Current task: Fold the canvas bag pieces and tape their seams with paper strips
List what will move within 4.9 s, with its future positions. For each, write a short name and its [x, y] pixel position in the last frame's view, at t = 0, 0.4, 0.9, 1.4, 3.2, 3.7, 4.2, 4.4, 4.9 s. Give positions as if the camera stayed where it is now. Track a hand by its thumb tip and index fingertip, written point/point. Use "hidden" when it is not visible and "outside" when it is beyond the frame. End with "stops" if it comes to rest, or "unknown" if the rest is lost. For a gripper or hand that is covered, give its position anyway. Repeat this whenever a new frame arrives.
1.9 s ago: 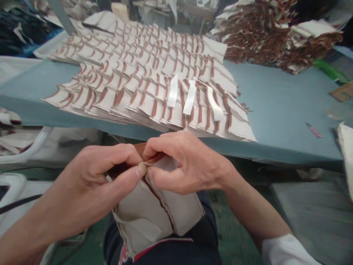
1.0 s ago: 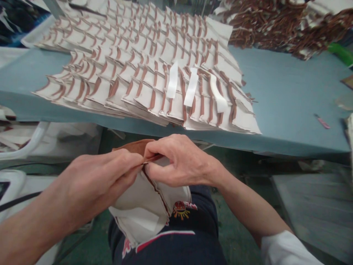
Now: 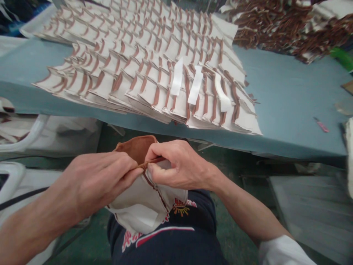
cream canvas bag piece with brown lining: [145, 190] [137, 194] [147, 191] [131, 198] [157, 174] [175, 181] [163, 188] [165, 191] [162, 182]
white paper strip: [138, 216] [136, 218] [140, 220] [120, 234] hidden hidden hidden hidden hidden
left hand: [139, 169]/[126, 180] [141, 172]/[130, 185] [140, 178]/[118, 191] [125, 159]/[110, 182] [108, 152]/[124, 164] [149, 149]/[157, 162] [146, 163]/[141, 184] [146, 165]/[142, 184] [145, 160]/[144, 178]
right hand: [154, 167]/[152, 172] [142, 169]/[148, 175] [143, 174]/[150, 175] [130, 175]/[147, 169] [168, 166]/[180, 151] [148, 175]/[169, 156] [130, 200]/[163, 167] [139, 197]/[164, 169] [157, 166]/[161, 166]

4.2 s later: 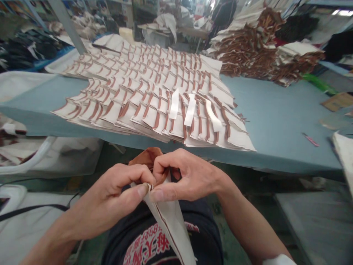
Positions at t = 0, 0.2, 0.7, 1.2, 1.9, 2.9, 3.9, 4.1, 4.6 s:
left hand: [149, 182]/[145, 204] [149, 184]/[145, 203] [148, 180]/[147, 197] [153, 184]/[151, 199] [148, 183]/[147, 197] [147, 190]/[155, 201] [152, 190]/[153, 204] [149, 190]/[149, 204] [146, 189]/[146, 204]
right hand: [137, 217]/[164, 186] [144, 214]/[165, 188] [159, 185]/[162, 185] [155, 189]/[163, 188] [152, 188]/[157, 187] [154, 189]/[156, 191] [163, 187]/[160, 190] [161, 188]/[164, 190] [158, 189]/[153, 189]

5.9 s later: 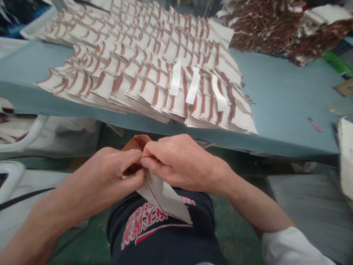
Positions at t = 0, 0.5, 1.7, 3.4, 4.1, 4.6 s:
cream canvas bag piece with brown lining: [157, 188] [153, 189] [151, 193] [154, 186] [151, 187] [154, 185]
left hand: [138, 167]/[134, 182] [135, 165]/[131, 177] [133, 175]/[134, 183] [128, 174]/[136, 170] [137, 173]/[141, 177] [150, 171]/[150, 183]
right hand: [145, 159]/[150, 167] [143, 173]/[142, 166] [146, 175]/[148, 178] [153, 173]/[150, 178] [154, 172]/[149, 181] [158, 171]/[160, 174]

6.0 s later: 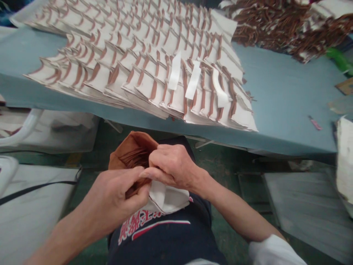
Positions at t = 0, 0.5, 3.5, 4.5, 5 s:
cream canvas bag piece with brown lining: [154, 184] [137, 171] [167, 169] [137, 142] [142, 130]
white paper strip: hidden hidden hidden [138, 175] [108, 156]
left hand: [143, 183]/[143, 191] [159, 187]/[143, 201] [173, 143]/[154, 158] [143, 111]/[132, 127] [135, 104]/[131, 106]
right hand: [135, 173]/[153, 173] [148, 165]/[153, 174] [166, 134]/[164, 135] [156, 120]/[159, 113] [121, 162]/[137, 150]

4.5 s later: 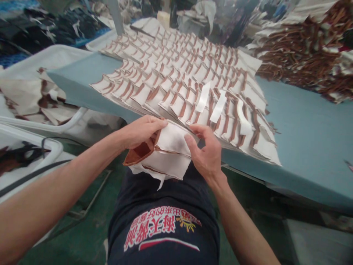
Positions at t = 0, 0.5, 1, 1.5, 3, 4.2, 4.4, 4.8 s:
cream canvas bag piece with brown lining: [164, 151] [169, 141] [167, 145] [163, 131] [164, 177] [153, 177] [156, 175] [157, 171]
white paper strip: [161, 181] [138, 158] [140, 177] [154, 175] [193, 199] [177, 197] [183, 193] [175, 165]
left hand: [175, 125]/[164, 138] [168, 118]/[167, 120] [170, 119]/[169, 121] [164, 99]/[159, 104] [156, 160]/[158, 170] [154, 160]/[143, 177] [148, 153]/[146, 155] [166, 167]/[164, 177]
right hand: [185, 135]/[187, 130] [147, 166]/[160, 158] [160, 164]/[161, 168] [150, 182]/[155, 188] [178, 154]/[178, 175] [157, 165]/[165, 177] [171, 154]/[169, 171] [174, 155]/[170, 169]

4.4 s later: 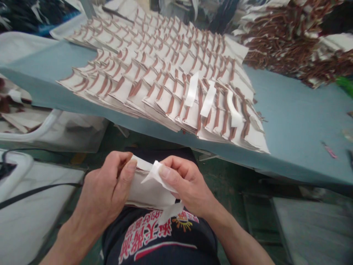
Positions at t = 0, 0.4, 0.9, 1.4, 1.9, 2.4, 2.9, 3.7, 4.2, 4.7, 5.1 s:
cream canvas bag piece with brown lining: [145, 185] [144, 182] [143, 180] [141, 180] [143, 172] [141, 171] [148, 179] [149, 191] [142, 190] [163, 186] [158, 191]
white paper strip: [174, 206] [163, 173] [175, 199] [187, 230] [205, 214] [202, 228] [204, 214] [158, 145] [156, 144] [193, 133] [185, 143]
left hand: [134, 160]/[133, 161] [155, 174]/[154, 184] [147, 174]/[152, 180] [130, 162]/[132, 169] [154, 178]/[153, 187] [156, 179]/[152, 193] [162, 189]/[155, 168] [115, 144]/[126, 170] [128, 139]/[130, 164] [128, 141]/[144, 178] [134, 136]/[152, 174]
right hand: [156, 165]/[159, 178] [161, 164]/[160, 176] [151, 178]/[161, 184] [169, 183]/[173, 198] [194, 174]/[188, 187] [193, 183]/[177, 193] [196, 164]/[191, 185] [137, 168]/[145, 150] [137, 170]/[148, 153] [184, 138]/[188, 138] [180, 145]/[184, 143]

